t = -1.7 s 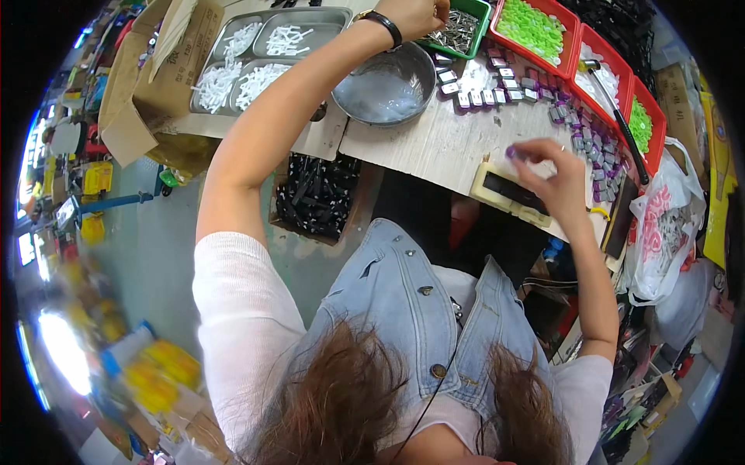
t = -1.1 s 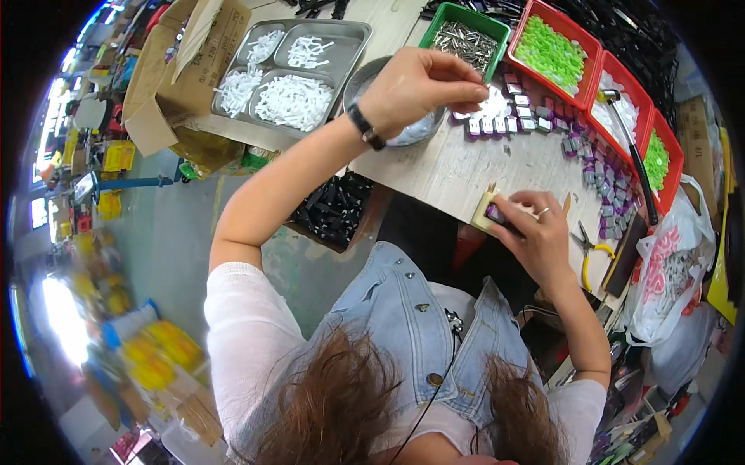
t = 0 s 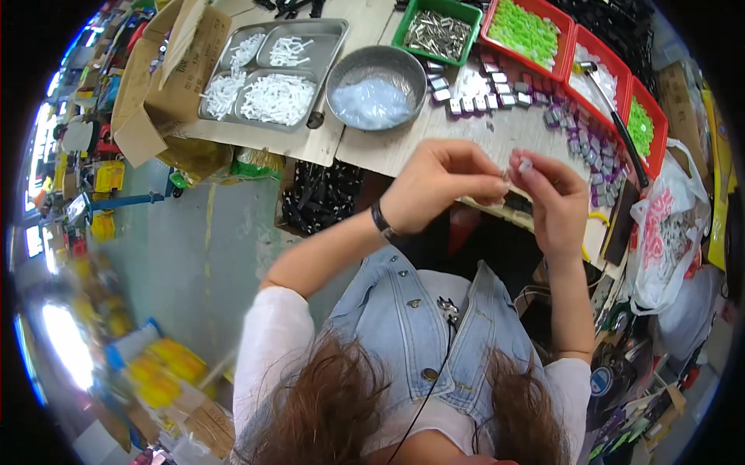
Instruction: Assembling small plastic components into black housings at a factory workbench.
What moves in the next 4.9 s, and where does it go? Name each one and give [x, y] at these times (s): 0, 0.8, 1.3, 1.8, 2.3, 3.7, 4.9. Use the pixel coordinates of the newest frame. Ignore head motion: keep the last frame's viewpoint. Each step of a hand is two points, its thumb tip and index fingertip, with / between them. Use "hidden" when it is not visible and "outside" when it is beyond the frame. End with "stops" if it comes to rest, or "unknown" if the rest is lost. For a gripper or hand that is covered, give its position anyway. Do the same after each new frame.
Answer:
small white plastic piece: [524, 166] [511, 217] [499, 194] hidden hidden hidden hidden
small white plastic piece: hidden hidden hidden hidden hidden [531, 212] [506, 190]
left hand: [499, 187]/[499, 182] [502, 232]/[500, 225] [484, 211]/[488, 204] [489, 221]/[500, 213] [489, 188]/[490, 175] [520, 220]/[516, 216] [490, 216]/[494, 212]
right hand: [525, 171]/[522, 150] [515, 225]/[519, 214] [511, 199]/[514, 190] [586, 130]/[585, 118] [585, 84]/[589, 81] [527, 219]/[536, 215] [513, 210]/[517, 186]

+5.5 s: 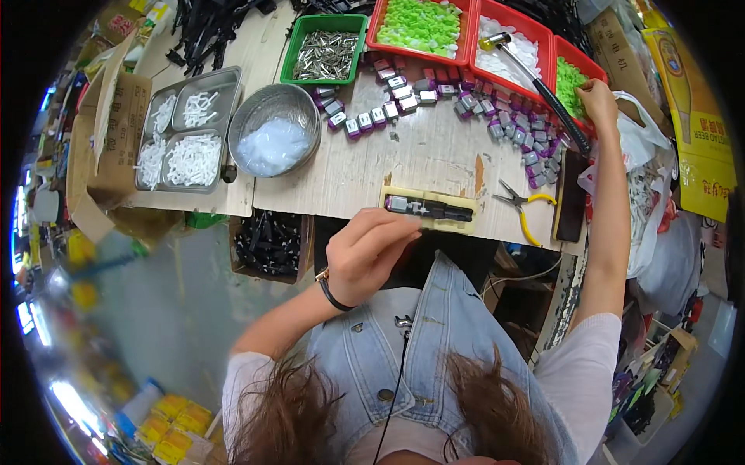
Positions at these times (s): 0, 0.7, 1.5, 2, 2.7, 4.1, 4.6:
small green plastic piece: hidden [467, 217] [433, 282] [430, 207] hidden [420, 213] [420, 213]
white plastic lever: hidden hidden hidden hidden hidden [417, 171] [389, 219]
left hand: [402, 232]/[412, 221] [461, 236]/[462, 227] [437, 285]/[446, 267] [419, 233]/[429, 208] [204, 100]/[205, 90] [293, 159]/[294, 145] [359, 207]/[369, 192]
right hand: [579, 89]/[584, 88] [478, 221]/[479, 212] [450, 279]/[451, 270] [444, 208]/[451, 195] [440, 215]/[443, 204] [436, 189]/[440, 166] [433, 226]/[431, 209]

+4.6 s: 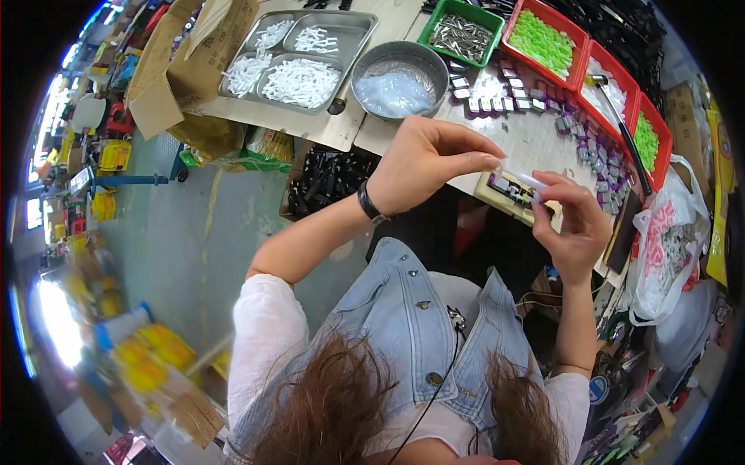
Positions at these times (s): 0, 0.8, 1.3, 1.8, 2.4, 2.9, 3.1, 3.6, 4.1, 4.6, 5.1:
small hammer with black handle: [623, 124] [623, 124] [623, 124] [623, 124] [623, 124] [623, 124] [623, 124] [652, 177] [557, 256] [560, 253] [572, 208]
black plastic housing cover: hidden hidden hidden hidden hidden [576, 183] [537, 203] [527, 200] stops
white plastic lever: [525, 179] [546, 207] [541, 207] [541, 204] [546, 208] [546, 208] hidden hidden hidden hidden hidden
left hand: [492, 164]/[498, 157] [516, 205]/[529, 197] [514, 209]/[529, 201] [513, 213]/[528, 201] [511, 219]/[527, 200] [538, 194]/[563, 161] [516, 207]/[533, 187] [512, 201]/[524, 181] [499, 203]/[529, 179] [495, 206]/[520, 179] [495, 213]/[506, 176]
right hand: [536, 206]/[544, 189] [549, 221]/[554, 208] [549, 228]/[553, 213] [546, 221]/[551, 212] [637, 76]/[644, 77] [567, 193]/[579, 177] [600, 175]/[624, 155] [638, 212]/[638, 199] [557, 283]/[559, 285] [562, 267]/[567, 269] [577, 222]/[574, 247]

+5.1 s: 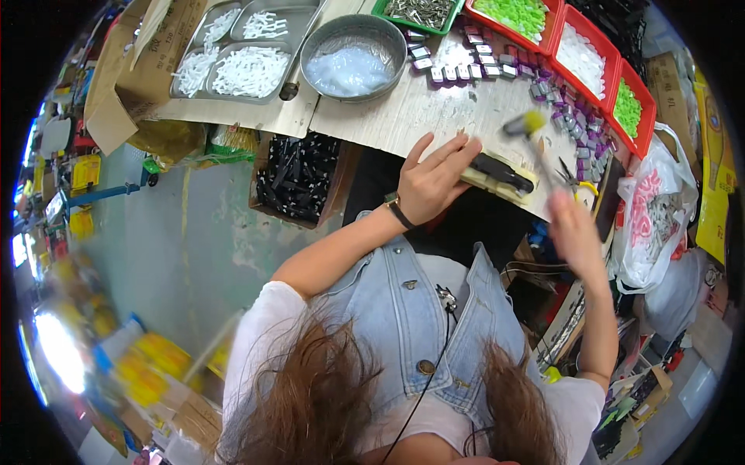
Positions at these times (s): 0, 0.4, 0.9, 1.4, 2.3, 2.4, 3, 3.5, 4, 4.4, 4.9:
small hammer with black handle: [552, 178] [597, 95] [604, 97] stops
yellow-handled pliers: [577, 186] [577, 186] [570, 191] [496, 170] [453, 139] [502, 130] [576, 185] [570, 196] stops
black plastic housing: [496, 173] [496, 173] [404, 148] [443, 157] [295, 172] hidden hidden hidden hidden hidden hidden
black plastic housing cover: [498, 170] [469, 153] [417, 147] [445, 155] [293, 171] hidden hidden hidden hidden hidden hidden
black plastic housing: hidden hidden hidden hidden hidden hidden hidden [476, 92] [509, 176] [506, 177] [491, 173]
purple and silver cap: hidden hidden hidden hidden hidden hidden hidden hidden [570, 134] [532, 134] hidden
left hand: [469, 187]/[478, 148] [529, 201]/[535, 189] [379, 142]/[423, 160] [456, 163]/[455, 149] [295, 169]/[296, 173] [285, 171]/[269, 166] outside [466, 97]/[494, 95] [481, 189]/[508, 168] [474, 200]/[505, 169] outside
right hand: [558, 194]/[556, 219] [603, 107]/[610, 97] [567, 198]/[573, 183] [494, 175]/[500, 164] [447, 136]/[463, 136] [499, 133]/[513, 134] [574, 195]/[584, 187] [592, 147]/[599, 143] [576, 147]/[585, 132] [533, 139]/[530, 122] [547, 134]/[545, 126]

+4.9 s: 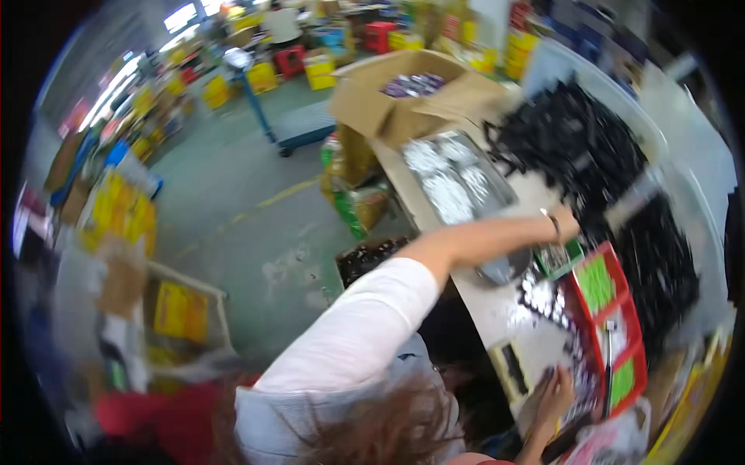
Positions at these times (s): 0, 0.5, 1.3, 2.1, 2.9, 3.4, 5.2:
purple and silver cap: hidden hidden hidden hidden [559, 352] [545, 411] [513, 352]
left hand: [562, 238]/[564, 237] [544, 246]/[546, 242] [567, 244]/[571, 242] [345, 332]/[349, 333] [433, 270]/[436, 264] [560, 252]/[559, 248] [565, 240]/[566, 235]
right hand: [558, 374]/[560, 369] [549, 371]/[552, 371] [550, 369]/[554, 371] [582, 354]/[589, 344] [558, 357]/[567, 347] [538, 415]/[549, 409] [582, 321]/[589, 315]

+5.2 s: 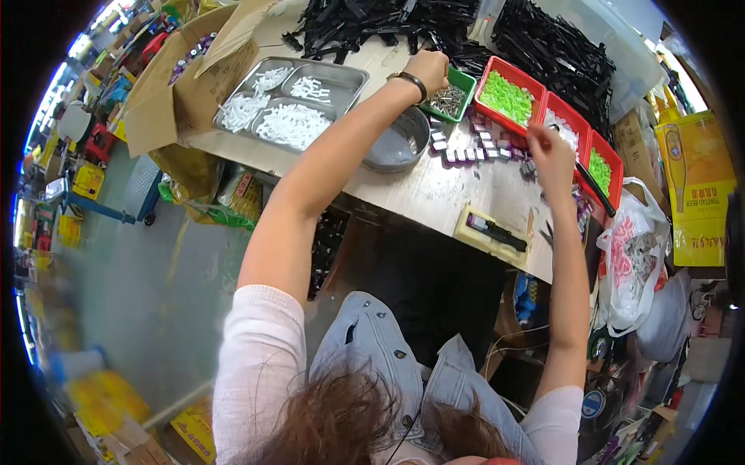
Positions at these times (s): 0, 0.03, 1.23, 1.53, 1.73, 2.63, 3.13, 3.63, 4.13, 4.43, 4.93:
small green plastic piece: hidden hidden hidden hidden hidden [519, 260] [514, 253] [503, 228] [491, 217] [498, 217] [498, 217]
left hand: [441, 83]/[438, 78] [445, 81]/[442, 77] [431, 87]/[428, 81] [432, 88]/[430, 85] [487, 117]/[485, 110] [502, 276]/[498, 274] [494, 271]/[490, 271] [481, 254]/[484, 246] [480, 253]/[484, 246] [484, 249]/[490, 241] [469, 232]/[473, 220]
right hand: [519, 145]/[522, 135] [526, 131]/[528, 121] [515, 105]/[512, 96] [510, 102]/[507, 95] [526, 129]/[523, 124] [510, 271]/[513, 261] [503, 270]/[505, 261] [503, 245]/[505, 237] [497, 239]/[498, 230] [544, 133]/[545, 126] [543, 143]/[545, 141]

